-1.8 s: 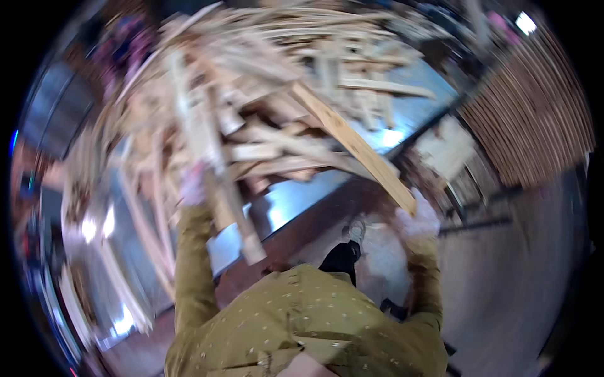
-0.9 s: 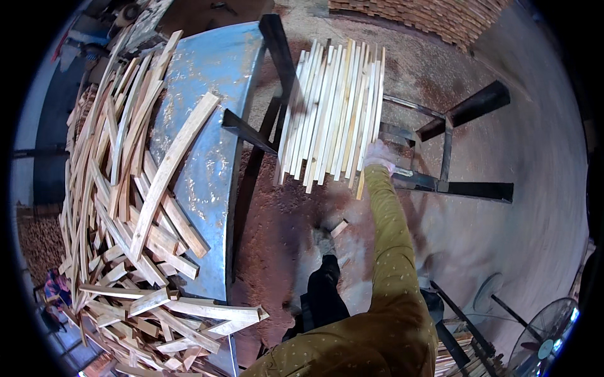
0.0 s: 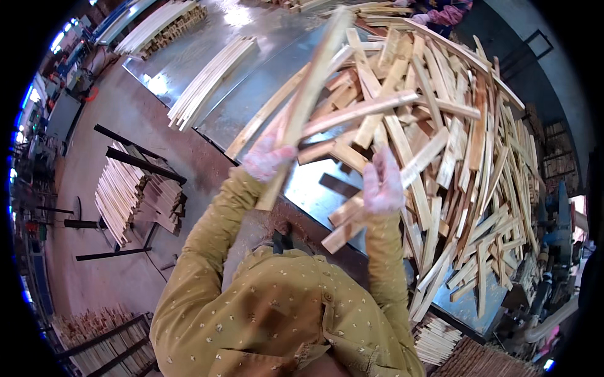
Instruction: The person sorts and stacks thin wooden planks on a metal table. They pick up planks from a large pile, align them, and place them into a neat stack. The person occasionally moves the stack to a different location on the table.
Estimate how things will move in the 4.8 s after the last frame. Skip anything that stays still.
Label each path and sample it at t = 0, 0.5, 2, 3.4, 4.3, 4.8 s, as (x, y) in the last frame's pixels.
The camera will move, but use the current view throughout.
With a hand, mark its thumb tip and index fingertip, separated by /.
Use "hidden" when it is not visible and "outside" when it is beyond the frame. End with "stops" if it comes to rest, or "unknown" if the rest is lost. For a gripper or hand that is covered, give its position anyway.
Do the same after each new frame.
curved tan wooden plank: (305, 106) (248, 87) (239, 98) stops
knotted tan wooden plank: hidden (302, 99) (279, 95) (270, 109) (261, 102) (243, 111)
pale pinkish wooden plank: (354, 113) (354, 113) (310, 94) (273, 64) (242, 61) (242, 61)
pale narrow wooden plank: hidden hidden (384, 164) (400, 189) (382, 76) (292, 110)
left hand: (295, 148)/(293, 131) (233, 129)/(226, 118) (259, 119)/(266, 128) (263, 123)/(269, 124) (261, 138)/(251, 118) (259, 143)/(252, 130)
right hand: (368, 167)/(386, 149) (281, 102)/(314, 110) (315, 125)/(351, 132) (376, 195)/(406, 213) (367, 93)/(385, 86) (279, 114)/(299, 113)

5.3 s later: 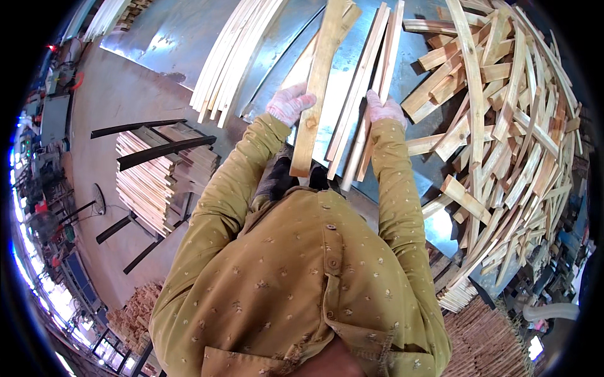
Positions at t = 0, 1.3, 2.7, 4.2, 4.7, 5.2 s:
curved tan wooden plank: (300, 66) (318, 46) (178, 70) (129, 98) (120, 92) (231, 25)
curved tan wooden plank: hidden (325, 48) (182, 71) (128, 97) (119, 92) (235, 24)
knotted tan wooden plank: (317, 87) (330, 61) (185, 73) (128, 96) (117, 91) (234, 22)
pale pinkish wooden plank: (358, 83) (358, 83) (321, 75) (278, 28) stops
pale narrow wooden plank: (375, 99) (369, 90) (343, 78) (303, 27) stops
cream wooden plank: hidden hidden (332, 77) (235, 34) (245, 33) (242, 27)
left hand: (314, 99)/(313, 88) (317, 96)/(307, 74) (191, 84)/(178, 73) (129, 107)/(135, 104) (119, 112)/(123, 100) (226, 38)/(216, 38)
right hand: (369, 93)/(388, 98) (368, 92)/(414, 83) (346, 104)/(329, 104) (216, 63)/(233, 43) (233, 79)/(251, 53) (215, 80)/(240, 56)

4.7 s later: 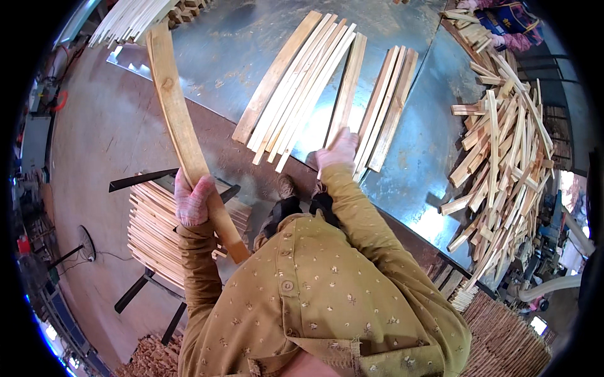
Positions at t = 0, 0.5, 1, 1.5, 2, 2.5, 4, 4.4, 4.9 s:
curved tan wooden plank: (187, 146) (347, 95) (329, 111) (126, 285) (167, 243) hidden hidden hidden hidden
curved tan wooden plank: (189, 146) (352, 96) (333, 112) (129, 282) (168, 240) hidden hidden hidden hidden
knotted tan wooden plank: (191, 146) (356, 96) (337, 112) (131, 280) (170, 237) hidden hidden hidden hidden
pale pinkish wooden plank: (377, 108) (377, 108) (377, 108) (349, 110) (366, 95) (356, 116) (337, 97) (345, 106) (335, 83)
pale narrow wooden plank: (394, 111) (394, 111) (394, 111) (364, 106) (378, 93) (366, 116) (351, 94) (364, 99) (351, 96)
cream wooden plank: (343, 102) (369, 107) (349, 113) (130, 276) (170, 235) hidden hidden hidden hidden
left hand: (207, 180)/(198, 160) (360, 117)/(330, 106) (345, 146)/(320, 121) (141, 274)/(132, 279) (179, 239)/(169, 253) (144, 242)/(140, 239) (322, 149)/(309, 135) (314, 158)/(310, 133) (307, 141)/(320, 140)
right hand: (328, 149)/(350, 126) (346, 160)/(359, 135) (388, 137)/(412, 132) (339, 137)/(360, 108) (349, 107)/(377, 102) (339, 135)/(378, 121) (339, 121)/(356, 107) (359, 129)/(359, 111) (341, 135)/(349, 112)

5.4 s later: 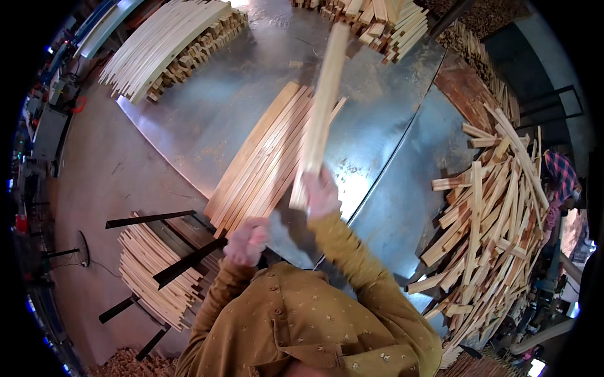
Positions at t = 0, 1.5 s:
pale narrow wooden plank: (321, 113) (175, 259)
left hand: (258, 231)/(260, 223) (121, 329)/(111, 304)
right hand: (307, 172)/(312, 158) (293, 170)/(294, 155)

